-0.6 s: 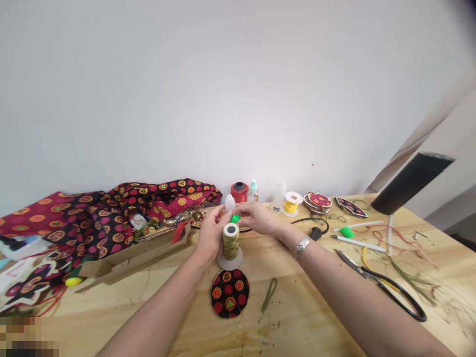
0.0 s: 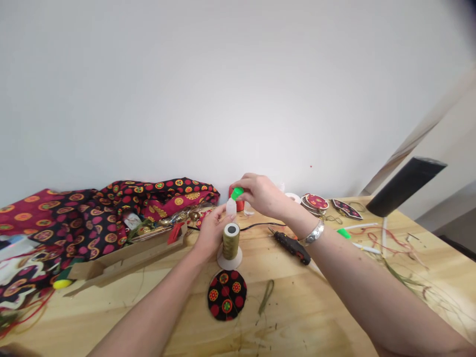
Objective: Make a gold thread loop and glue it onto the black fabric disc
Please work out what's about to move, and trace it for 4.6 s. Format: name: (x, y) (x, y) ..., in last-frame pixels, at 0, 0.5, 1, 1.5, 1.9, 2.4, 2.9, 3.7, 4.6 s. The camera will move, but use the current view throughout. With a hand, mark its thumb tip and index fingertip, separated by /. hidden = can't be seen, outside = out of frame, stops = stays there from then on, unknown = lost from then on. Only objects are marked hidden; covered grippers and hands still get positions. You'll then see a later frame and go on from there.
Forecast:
gold thread spool: (231, 245) (231, 245) (231, 245) (231, 245) (231, 245) (231, 245) (231, 245) (231, 245) (247, 222)
translucent glue bottle: (231, 210) (231, 213) (232, 214) (230, 210) (223, 194) stops
green bottle cap: (237, 193) (231, 202) (229, 202) (230, 195) (222, 176) (224, 181) stops
left hand: (236, 215)/(237, 206) (234, 216)/(236, 216) (235, 216)/(232, 221) (235, 210)/(236, 207) (228, 189)/(226, 189) (229, 195)/(228, 192) (221, 203)/(220, 191) (208, 269)/(215, 258) (204, 279)/(212, 252)
right hand: (241, 194)/(232, 193) (238, 201)/(235, 205) (234, 202)/(233, 207) (237, 283)/(248, 288) (228, 316)/(235, 312) (226, 322)/(234, 322) (231, 319)/(240, 320) (224, 332)/(230, 276) (245, 227)/(249, 221)

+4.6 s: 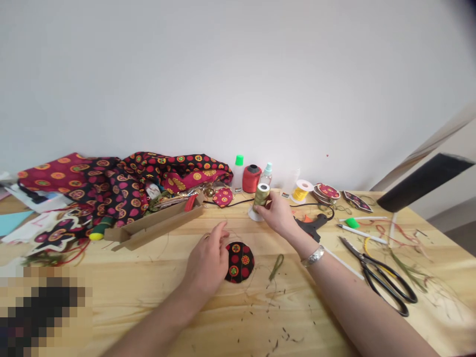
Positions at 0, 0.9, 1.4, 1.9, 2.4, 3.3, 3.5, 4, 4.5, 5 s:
black patterned fabric disc: (238, 262) (238, 262) (239, 262) (239, 261) (238, 261) (258, 253) (261, 252) (256, 254) (260, 256) (255, 249)
left hand: (220, 245)/(227, 223) (229, 248)/(232, 241) (229, 247)/(232, 241) (234, 248)/(231, 238) (236, 264)/(230, 243) (260, 242)/(256, 234) (260, 238)/(257, 232) (251, 243)/(256, 243) (255, 242)/(260, 245) (248, 235)/(255, 233)
right hand: (258, 205)/(262, 200) (259, 259)/(257, 265) (248, 282)/(253, 279) (300, 178)/(295, 167) (244, 275)/(252, 255) (257, 247)/(255, 241) (261, 235)/(260, 240) (257, 242)/(257, 244) (260, 242)/(261, 245) (262, 235)/(264, 241)

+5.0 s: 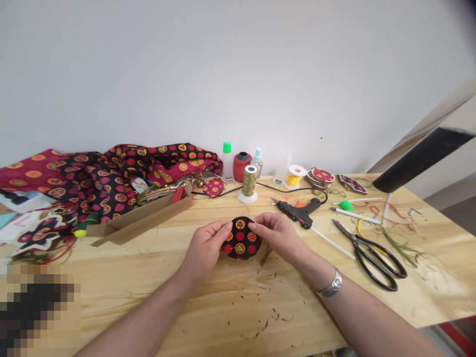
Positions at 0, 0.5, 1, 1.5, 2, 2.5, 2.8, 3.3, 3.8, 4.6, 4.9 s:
black patterned fabric disc: (242, 238) (250, 230) (246, 235) (238, 227) (237, 226) (235, 223) (237, 226) (246, 233) (247, 234) (246, 255) (240, 241)
left hand: (234, 225)/(242, 222) (243, 240)/(248, 233) (243, 238)/(249, 234) (239, 229)/(243, 229) (237, 228)/(241, 227) (235, 226)/(238, 225) (238, 227)/(242, 227) (246, 237)/(248, 234) (243, 235)/(249, 230) (246, 238)/(252, 237) (238, 227)/(242, 224)
right hand: (248, 223)/(252, 230) (257, 216)/(261, 224) (259, 214)/(257, 219) (259, 240)/(238, 233) (259, 244)/(237, 240) (256, 259)/(247, 272) (260, 217)/(257, 209) (253, 223)/(254, 227) (254, 224)/(255, 230) (250, 228)/(261, 245) (251, 223)/(256, 240)

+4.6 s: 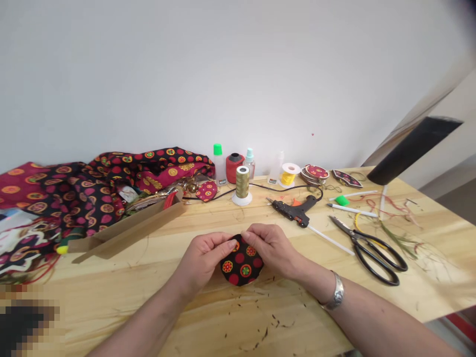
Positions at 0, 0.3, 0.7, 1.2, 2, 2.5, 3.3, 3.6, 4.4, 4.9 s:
black patterned fabric disc: (241, 260) (234, 245) (237, 234) (230, 233) (219, 224) (216, 223) (199, 212) (201, 213) (206, 216) (225, 233)
black hot glue gun: (295, 211) (295, 211) (295, 211) (295, 211) (290, 212) (272, 222) (284, 225) stops
gold thread loop: (261, 259) (261, 259) (261, 259) (261, 259) (261, 259) (261, 259) (261, 259) (254, 263) (324, 143) (310, 176)
left hand: (239, 242)/(247, 240) (231, 231)/(236, 227) (237, 235)/(241, 226) (232, 231)/(233, 227) (221, 226)/(221, 224) (216, 223)/(217, 221) (201, 214)/(200, 210) (203, 215)/(202, 212) (208, 216)/(209, 212) (225, 232)/(230, 227)
right hand: (244, 231)/(256, 248) (244, 226)/(251, 243) (246, 223)/(247, 233) (245, 223)/(242, 231) (302, 208)/(287, 210) (277, 236)/(267, 218) (302, 226)/(282, 218) (266, 257)/(263, 263) (335, 139)/(336, 121) (313, 169)/(310, 168)

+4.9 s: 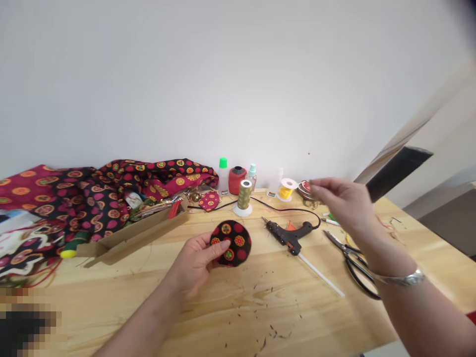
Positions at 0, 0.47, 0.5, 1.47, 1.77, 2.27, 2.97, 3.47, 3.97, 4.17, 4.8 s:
black patterned fabric disc: (231, 243) (210, 227) (210, 228) (221, 239) (226, 241) (236, 250) (242, 260) (240, 258) (232, 246) (225, 243) (221, 237)
black hot glue gun: (288, 237) (288, 237) (288, 237) (308, 195) (277, 222) (275, 239) (267, 250) (267, 250) (256, 268) (268, 257) (276, 244)
gold thread loop: (308, 194) hidden hidden hidden hidden (221, 223) stops
left hand: (232, 242)/(235, 237) (211, 229)/(212, 225) (212, 230)/(212, 226) (224, 239)/(225, 236) (228, 240)/(230, 237) (239, 253)/(239, 245) (245, 260)/(248, 256) (244, 258)/(245, 252) (232, 251)/(234, 248) (227, 242)/(228, 236) (224, 239)/(225, 231)
right hand: (311, 188)/(307, 187) (282, 214)/(269, 212) (287, 216)/(275, 215) (292, 210)/(290, 202) (258, 228)/(258, 221) (257, 244)/(261, 236) (256, 254)/(258, 246) (256, 255)/(258, 247) (255, 275)/(249, 267) (254, 270)/(254, 259) (259, 255)/(262, 247)

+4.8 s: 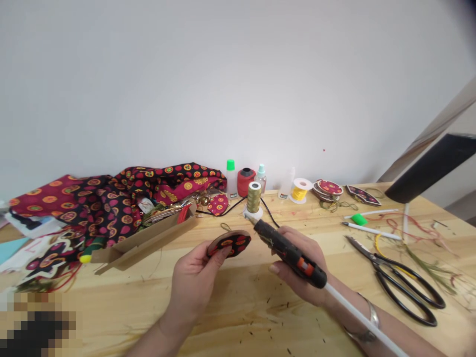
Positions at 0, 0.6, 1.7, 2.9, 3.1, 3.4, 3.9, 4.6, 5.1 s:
black patterned fabric disc: (228, 244) (237, 250) (234, 250) (227, 246) (225, 245) (222, 242) (216, 238) (251, 269) (252, 270)
black hot glue gun: (290, 254) (279, 282) (271, 272) (274, 263) (275, 262) (275, 261) (276, 261) (285, 246) (285, 247)
left hand: (231, 246)/(234, 237) (238, 259)/(241, 252) (236, 250)/(238, 246) (228, 244)/(231, 237) (226, 243)/(228, 234) (223, 242)/(224, 232) (218, 236)/(219, 230) (254, 270)/(257, 261) (256, 271)/(259, 260)
right hand: (270, 266)/(274, 258) (262, 297)/(259, 284) (255, 286)/(269, 272) (262, 270)/(275, 267) (262, 271)/(277, 267) (261, 271)/(277, 266) (263, 269)/(278, 265) (261, 264)/(268, 248) (265, 259)/(271, 250)

